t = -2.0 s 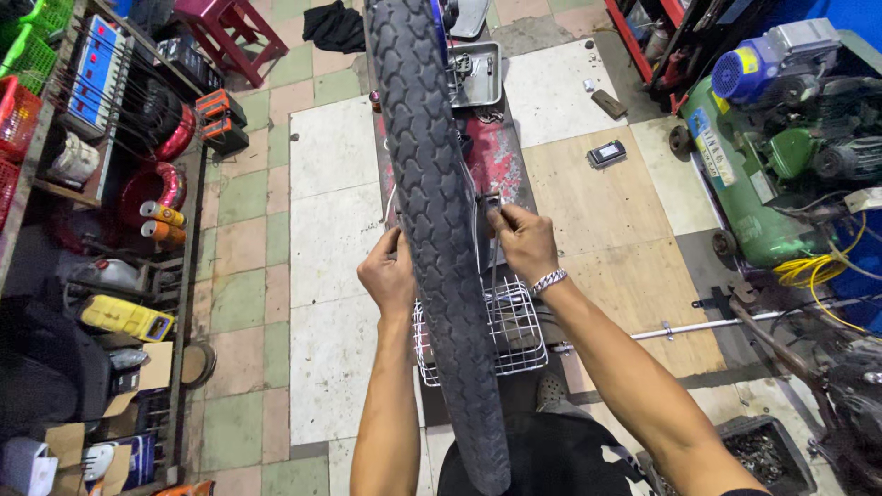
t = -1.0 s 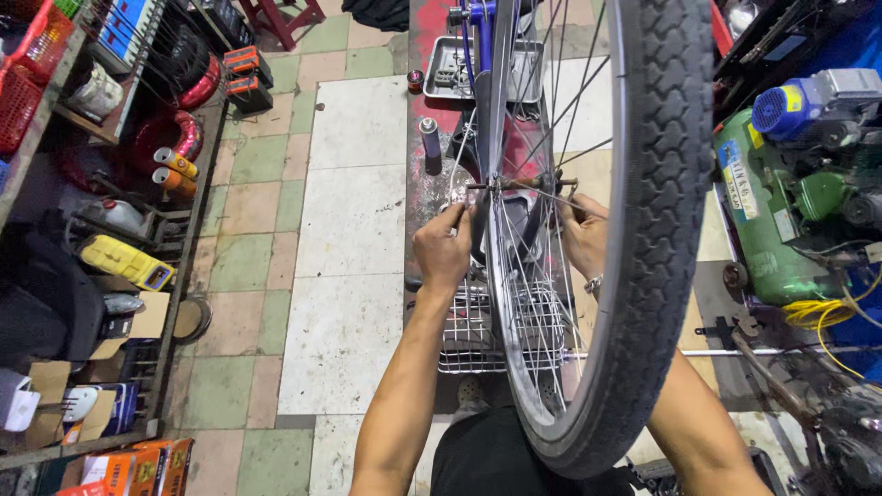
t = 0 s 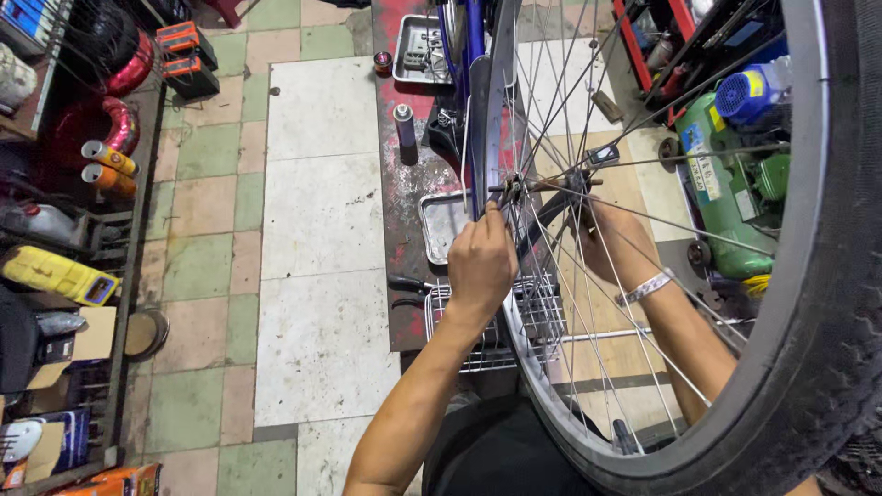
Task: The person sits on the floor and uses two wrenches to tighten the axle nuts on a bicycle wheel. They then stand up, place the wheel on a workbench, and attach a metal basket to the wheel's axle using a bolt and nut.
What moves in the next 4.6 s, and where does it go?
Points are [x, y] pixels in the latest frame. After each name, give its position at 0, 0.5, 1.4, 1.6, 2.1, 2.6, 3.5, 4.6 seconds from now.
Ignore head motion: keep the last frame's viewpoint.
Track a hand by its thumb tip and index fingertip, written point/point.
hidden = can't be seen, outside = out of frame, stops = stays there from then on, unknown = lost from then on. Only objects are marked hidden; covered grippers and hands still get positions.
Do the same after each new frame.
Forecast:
bicycle front wheel with black tire: [549, 185] [546, 186] [540, 192] [523, 190] [499, 192] [508, 201] [523, 188] [528, 189]
left hand: [502, 231]/[494, 204] [473, 211]/[464, 200] [479, 204]/[470, 198] [487, 215]/[477, 209] [496, 272]/[486, 270] [507, 254]/[494, 249] [510, 245]/[490, 235] [530, 222]/[546, 241]
right hand: [581, 226]/[582, 217] [574, 179]/[554, 178] [575, 165]/[559, 153] [555, 169]/[547, 163] [518, 208]/[516, 207] [556, 208]/[546, 205] [584, 215]/[577, 235] [586, 232]/[573, 229]

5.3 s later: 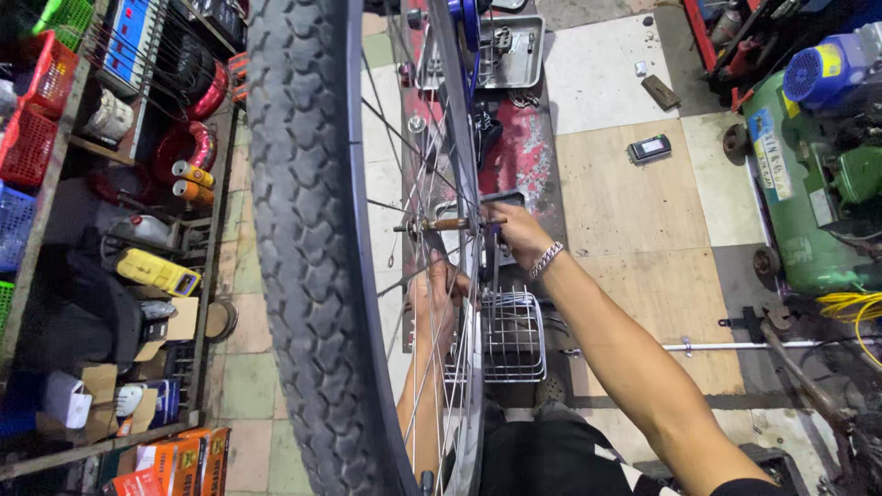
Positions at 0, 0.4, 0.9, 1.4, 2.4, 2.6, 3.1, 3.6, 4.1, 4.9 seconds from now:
bicycle front wheel with black tire: [441, 223] [436, 229] [429, 226] [452, 221] [439, 221] [437, 223] [433, 217] [396, 241] [404, 241] [429, 225]
thin metal fender stay: hidden hidden hidden hidden hidden hidden hidden [471, 161] [474, 154] [488, 157]
left hand: [434, 253]/[457, 281] [426, 257]/[446, 285] [377, 260]/[391, 287] [375, 222]/[381, 253] [432, 302]/[435, 285] [473, 306]/[462, 273] [480, 314]/[458, 281] [460, 336]/[439, 309] [453, 335]/[432, 313] [480, 319]/[463, 290]
right hand: [487, 208]/[475, 205] [471, 215]/[464, 215] [474, 210]/[465, 211] [477, 210]/[466, 209] [482, 208]/[469, 212] [480, 210]/[468, 212] [500, 260]/[486, 263] [494, 207]/[489, 205] [473, 164]/[478, 175] [496, 161]/[487, 174]

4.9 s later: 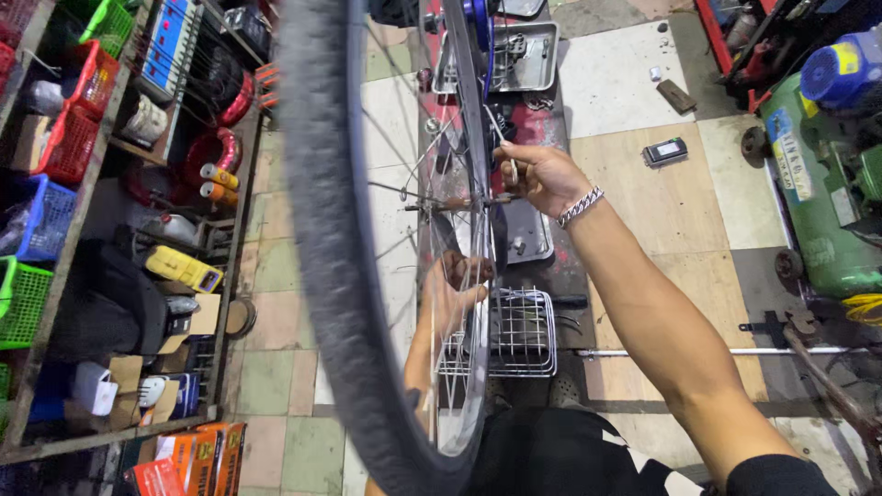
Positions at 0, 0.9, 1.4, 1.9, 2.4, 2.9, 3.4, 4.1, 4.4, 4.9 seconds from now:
bicycle front wheel with black tire: [444, 204] [449, 207] [447, 208] [444, 206] [440, 203] [443, 205] [453, 209] [467, 202] stops
thin metal fender stay: [500, 141] [498, 150] [498, 153] [500, 145] [479, 150] [479, 150] hidden hidden hidden hidden
left hand: [491, 294]/[475, 266] [487, 296]/[474, 273] [487, 297]/[475, 274] [487, 293]/[471, 272] [410, 272]/[383, 254] [416, 251]/[402, 244] [403, 236]/[401, 222] [404, 231]/[405, 221] [401, 232]/[405, 222] [411, 231]/[410, 221]
right hand: [507, 143]/[499, 155] [499, 168]/[493, 174] [498, 172]/[495, 178] [513, 155]/[501, 168] [498, 254]/[498, 241] [501, 236]/[506, 246] [494, 226]/[500, 235] [502, 221]/[510, 223] [516, 221]/[527, 226] [518, 226]/[530, 227]

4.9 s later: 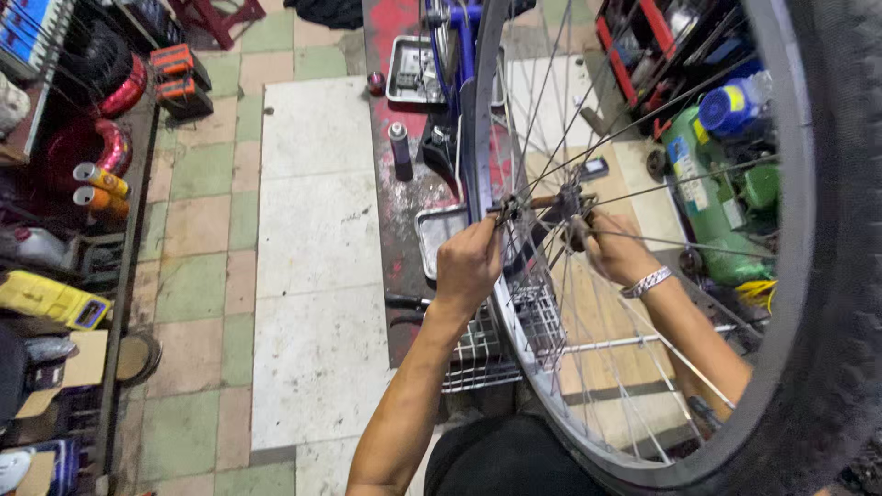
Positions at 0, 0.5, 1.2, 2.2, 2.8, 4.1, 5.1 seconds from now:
left hand: [500, 233]/[499, 222] [496, 236]/[496, 222] [489, 237]/[493, 208] [497, 226]/[501, 195] [507, 239]/[496, 199] [493, 182]/[499, 205] [492, 176]/[499, 200]
right hand: [583, 228]/[591, 228] [587, 235]/[589, 232] [591, 242]/[594, 228] [571, 224]/[571, 242] [574, 241]/[563, 237] [566, 162]/[554, 164] [570, 154]/[561, 162]

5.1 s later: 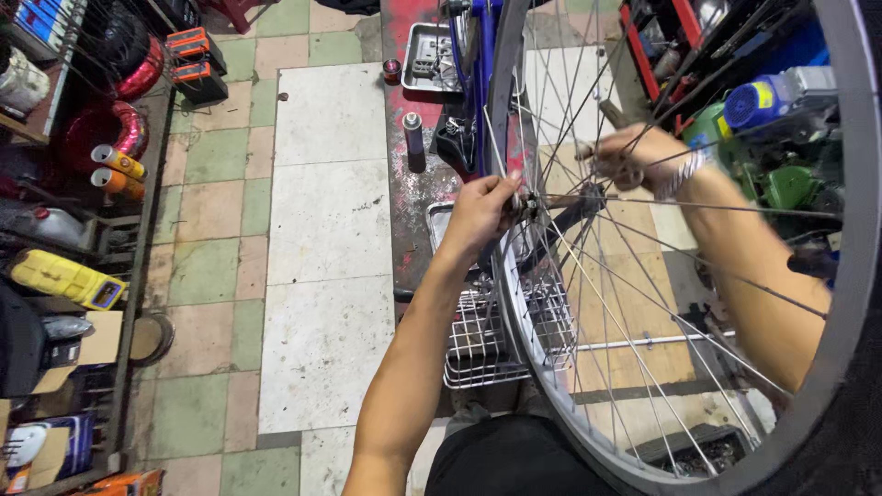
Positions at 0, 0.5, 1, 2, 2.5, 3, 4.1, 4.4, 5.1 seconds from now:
thin metal fender stay: [549, 127] [552, 142] [551, 141] [563, 149] stops
small metal axle nuts and washers: hidden hidden hidden hidden [461, 236] [461, 236] [467, 247] [464, 238] [444, 237]
left hand: [516, 174]/[522, 199] [513, 185]/[511, 214] [513, 179]/[508, 207] [477, 199]/[480, 220] unknown
right hand: [597, 153]/[587, 161] [591, 168]/[580, 172] [587, 161]/[575, 171] [630, 181]/[601, 195] [540, 442]/[532, 451] [364, 288]/[370, 288] [480, 249]/[481, 249] [477, 248]/[473, 246] [456, 247]/[447, 250]

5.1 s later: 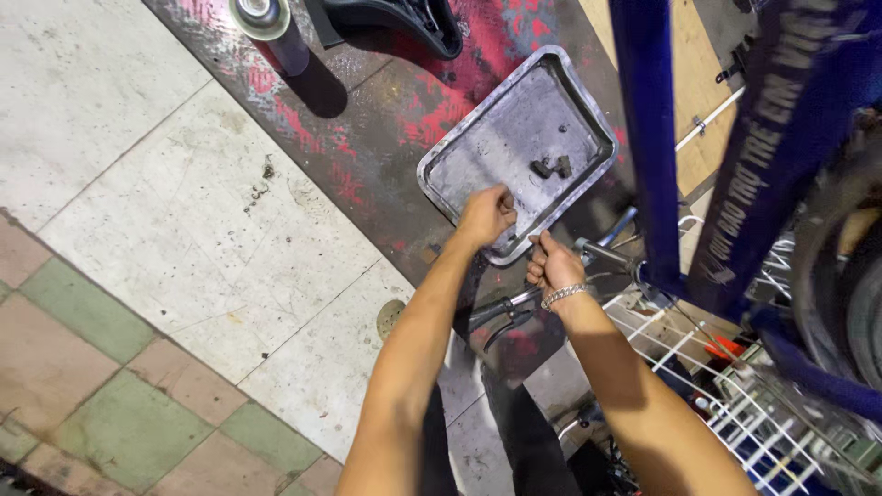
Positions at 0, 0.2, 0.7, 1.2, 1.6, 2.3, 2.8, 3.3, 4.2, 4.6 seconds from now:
small metal axle nuts and washers: [537, 244] [546, 278] outside outside hidden hidden hidden hidden hidden hidden
small metal washer: [507, 207] [552, 243] [776, 421] outside hidden hidden hidden hidden hidden hidden
left hand: [512, 216]/[508, 206] [544, 290]/[534, 277] outside outside unknown
right hand: [546, 231]/[533, 245] [546, 271]/[536, 272] outside outside outside unknown

